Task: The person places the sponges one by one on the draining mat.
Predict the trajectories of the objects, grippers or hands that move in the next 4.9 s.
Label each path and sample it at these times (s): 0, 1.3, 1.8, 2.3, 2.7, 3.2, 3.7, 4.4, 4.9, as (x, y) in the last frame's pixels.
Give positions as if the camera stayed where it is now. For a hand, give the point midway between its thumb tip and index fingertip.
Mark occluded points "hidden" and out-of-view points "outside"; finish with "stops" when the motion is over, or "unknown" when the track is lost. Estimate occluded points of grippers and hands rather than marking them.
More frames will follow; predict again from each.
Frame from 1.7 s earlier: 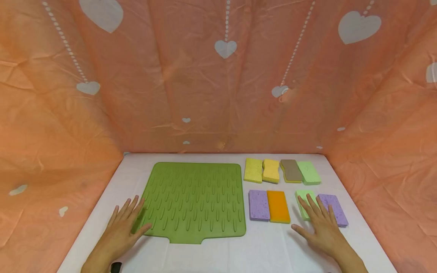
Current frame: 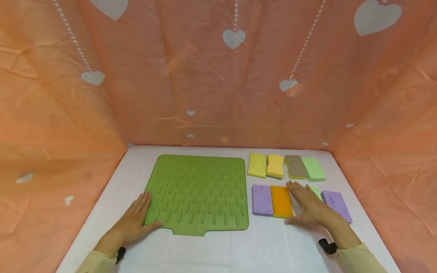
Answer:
orange sponge: (281, 202) (278, 187) (246, 178) (225, 171) (208, 168) (192, 168) (179, 166) (170, 166) (169, 165)
right hand: (283, 202) (280, 190) (249, 180) (227, 172) (210, 168) (194, 167) (180, 166) (171, 166) (170, 165)

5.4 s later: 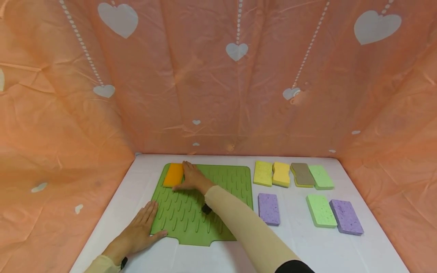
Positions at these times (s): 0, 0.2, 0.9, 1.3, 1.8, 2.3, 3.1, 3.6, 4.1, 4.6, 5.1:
pale yellow rectangular sponge: (264, 173) (264, 173) (264, 173) (264, 173) (264, 173) (264, 173) (264, 173) (263, 173) (261, 170) (251, 167) (237, 168)
right hand: (175, 175) (177, 174) (204, 169) (220, 167) (244, 167) (257, 169) (264, 175) (264, 174) (262, 171) (252, 167) (238, 169)

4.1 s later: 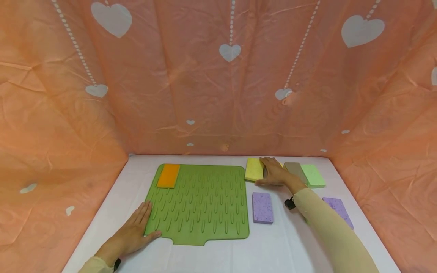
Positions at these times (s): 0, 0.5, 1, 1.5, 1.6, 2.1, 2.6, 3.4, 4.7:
pale yellow rectangular sponge: (254, 169) (245, 166) (230, 167) (217, 171) (215, 171) (203, 176) (196, 176) (191, 176) (192, 176)
right hand: (256, 170) (246, 167) (232, 168) (219, 172) (216, 173) (204, 177) (196, 177) (192, 177) (196, 175)

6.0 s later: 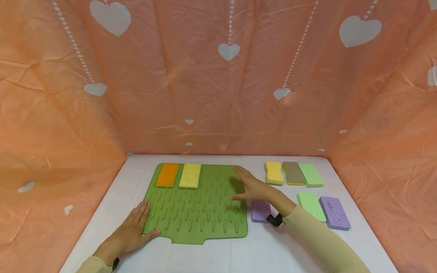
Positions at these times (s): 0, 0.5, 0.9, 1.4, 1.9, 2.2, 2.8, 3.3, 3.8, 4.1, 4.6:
purple sponge: (261, 209) (261, 209) (261, 209) (261, 209) (262, 205) (261, 205) (255, 198) (242, 190) (233, 184) (228, 182) (221, 177)
right hand: (229, 182) (244, 193) (256, 199) (262, 206) (263, 207) (262, 207) (256, 199) (243, 191) (235, 185) (229, 182) (222, 176)

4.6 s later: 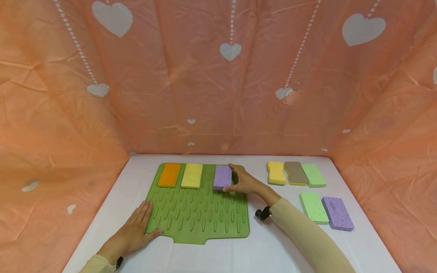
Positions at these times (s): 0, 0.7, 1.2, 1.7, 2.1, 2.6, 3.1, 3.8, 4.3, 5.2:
purple sponge: (223, 177) (216, 176) (213, 174) stops
right hand: (224, 176) (216, 175) (213, 173) (212, 174) (214, 174) (221, 173) (234, 170) (260, 168) (270, 169) (275, 173)

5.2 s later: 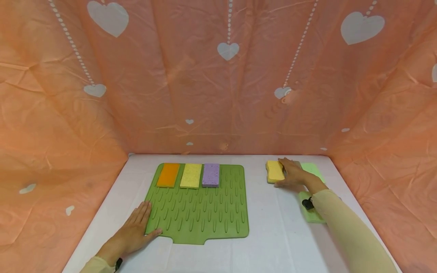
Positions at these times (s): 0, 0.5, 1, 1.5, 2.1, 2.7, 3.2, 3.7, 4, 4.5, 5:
yellow wavy-edged sponge: (275, 171) (275, 171) (269, 168) (258, 170) (246, 171) (235, 173) stops
right hand: (274, 172) (274, 172) (268, 170) (259, 170) (246, 172) (235, 174) (231, 174) (231, 174) (235, 173) (251, 175) (272, 181)

